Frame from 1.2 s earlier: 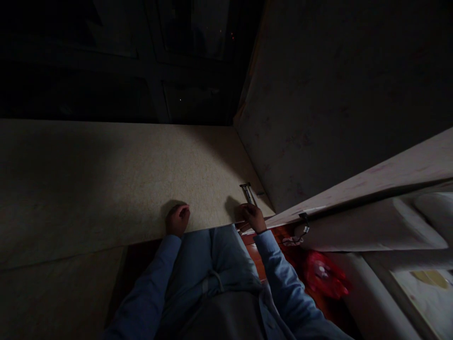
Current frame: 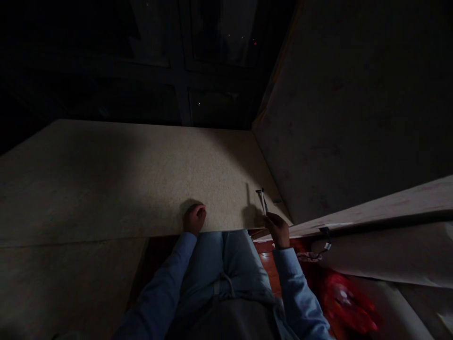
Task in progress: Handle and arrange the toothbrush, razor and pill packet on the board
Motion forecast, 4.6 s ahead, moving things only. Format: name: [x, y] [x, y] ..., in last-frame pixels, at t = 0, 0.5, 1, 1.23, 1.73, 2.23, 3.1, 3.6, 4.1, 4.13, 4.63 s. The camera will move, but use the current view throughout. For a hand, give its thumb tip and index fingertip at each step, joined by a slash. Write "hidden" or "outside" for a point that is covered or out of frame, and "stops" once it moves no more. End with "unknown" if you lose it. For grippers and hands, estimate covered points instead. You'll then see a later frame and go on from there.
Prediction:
white toothbrush with dark bristles: [265, 204] [206, 206] [203, 199] [203, 200] [205, 201] [204, 199] [203, 199] stops
small clear plastic packet: [277, 201] [277, 201] [277, 201] [277, 201] [277, 201] [277, 201] [277, 201] [264, 200] [250, 199] [249, 199] [218, 203]
right hand: [263, 215]/[263, 215] [207, 216]/[208, 216] [205, 219]/[204, 214] [204, 218]/[202, 214] [204, 221]/[202, 213] [204, 224]/[199, 216] [277, 211]/[273, 200] [273, 204]/[270, 202] unknown

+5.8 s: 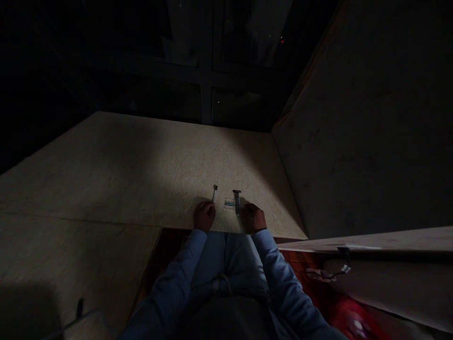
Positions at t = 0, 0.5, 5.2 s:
right hand: [244, 209]/[242, 208] [246, 222]/[241, 218] unknown

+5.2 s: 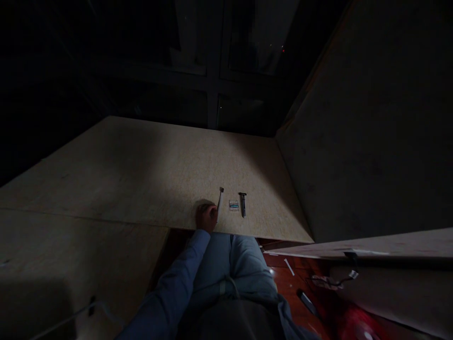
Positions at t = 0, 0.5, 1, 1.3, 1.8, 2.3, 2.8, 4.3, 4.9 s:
white toothbrush with dark bristles: [219, 201] [219, 200] [218, 199] [219, 200] [219, 199] [218, 200] [218, 204] [224, 206] [238, 198]
left hand: [214, 210]/[217, 209] [213, 209]/[216, 208] [214, 209]/[216, 207] [217, 210]/[219, 206] [218, 209]/[219, 205] [216, 209]/[218, 205] [213, 208]/[216, 205] [218, 205]/[218, 199] [231, 212]/[232, 201]

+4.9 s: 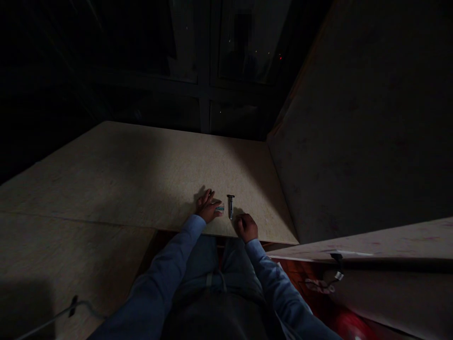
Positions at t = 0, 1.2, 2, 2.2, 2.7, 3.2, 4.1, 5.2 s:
razor with grey handle: [231, 207] [233, 206] [241, 233] [237, 233] [231, 233] [229, 230] [235, 221] [242, 226]
dark razor blade cartridge: [231, 196] [231, 198] [238, 214] [235, 213] [231, 213] [234, 214] [244, 218] [249, 226]
left hand: [220, 215]/[221, 204] [201, 201]/[205, 200] [223, 217]/[224, 216] [235, 224]/[234, 221] [236, 223]/[236, 225] [234, 224]/[231, 222] [242, 226]/[237, 224] [246, 224]/[241, 239]
right hand: [240, 219]/[236, 219] [232, 212]/[233, 213] [241, 234]/[240, 242] [239, 234]/[236, 238] [233, 236]/[229, 238] [242, 221]/[242, 215] [243, 223]/[247, 214] [254, 234]/[243, 220]

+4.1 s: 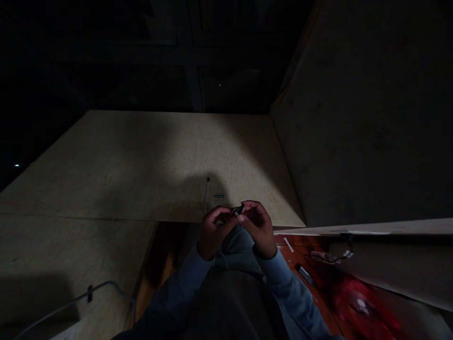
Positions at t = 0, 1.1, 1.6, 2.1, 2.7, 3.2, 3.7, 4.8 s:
razor with grey handle: [226, 218] [229, 234] [233, 233] [239, 233] [228, 214] [234, 201] [234, 198] [228, 202]
dark razor blade cartridge: [240, 210] [244, 220] [246, 224] [259, 215] [256, 213] [257, 215] [258, 213] [252, 209]
left hand: [238, 218]/[233, 215] [239, 221]/[236, 234] [238, 225]/[235, 241] [242, 227]/[238, 243] [234, 208]/[233, 209] [238, 197]/[239, 202] [239, 195]/[237, 198] [203, 198]/[206, 196]
right hand: [238, 216]/[243, 205] [250, 230]/[239, 212] [247, 234]/[241, 214] [262, 225]/[252, 207] [260, 219]/[252, 207] [258, 218]/[254, 211] [260, 215]/[254, 209] [257, 213]/[249, 204]

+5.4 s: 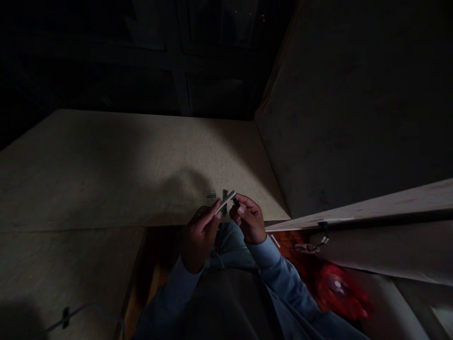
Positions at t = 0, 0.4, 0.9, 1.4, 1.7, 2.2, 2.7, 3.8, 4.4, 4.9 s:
white toothbrush with dark bristles: [222, 205] [220, 222] [208, 221] [211, 226] [207, 220] [217, 220] [231, 220] [230, 205] stops
dark razor blade cartridge: [236, 203] [231, 205] [226, 214] [226, 216] [227, 214] [233, 212] [238, 205] [240, 209] stops
left hand: [219, 215]/[223, 201] [217, 232]/[224, 216] [205, 232]/[210, 216] [208, 237]/[213, 220] [204, 232]/[210, 215] [215, 230]/[219, 215] [226, 230]/[231, 216] [238, 211]/[236, 220] [239, 209]/[236, 221] [237, 209]/[231, 224]
right hand: [238, 208]/[233, 196] [235, 214]/[227, 199] [229, 219]/[219, 204] [229, 222]/[220, 206] [231, 221]/[221, 206] [237, 216]/[226, 203] [244, 211]/[233, 199] [238, 218]/[238, 202] [236, 220]/[239, 202] [235, 221]/[236, 202]

